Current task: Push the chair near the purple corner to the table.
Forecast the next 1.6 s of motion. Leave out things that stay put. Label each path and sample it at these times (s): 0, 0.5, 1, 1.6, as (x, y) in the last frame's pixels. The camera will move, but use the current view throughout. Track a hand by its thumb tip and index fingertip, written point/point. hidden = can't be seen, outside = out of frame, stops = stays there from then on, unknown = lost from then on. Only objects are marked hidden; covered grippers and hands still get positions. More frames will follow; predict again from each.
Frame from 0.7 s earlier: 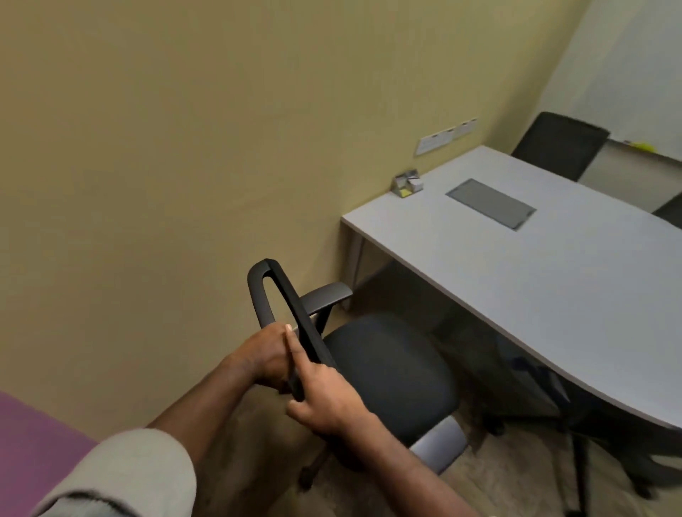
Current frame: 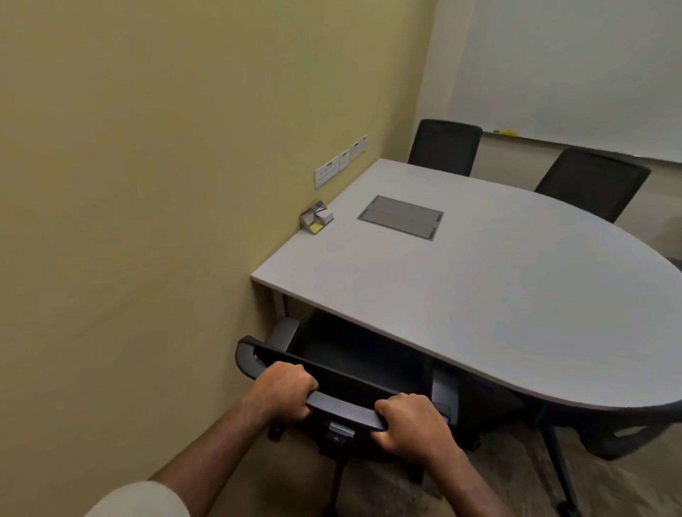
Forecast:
black office chair with armrests: (346, 394) (349, 357) (328, 323) (328, 309)
left hand: (307, 402)/(302, 399) (320, 346)/(315, 342) (303, 310)/(298, 308) (318, 297)/(314, 294)
right hand: (371, 426)/(383, 422) (380, 359)/(385, 360) (352, 329)/(359, 330) (361, 311)/(368, 314)

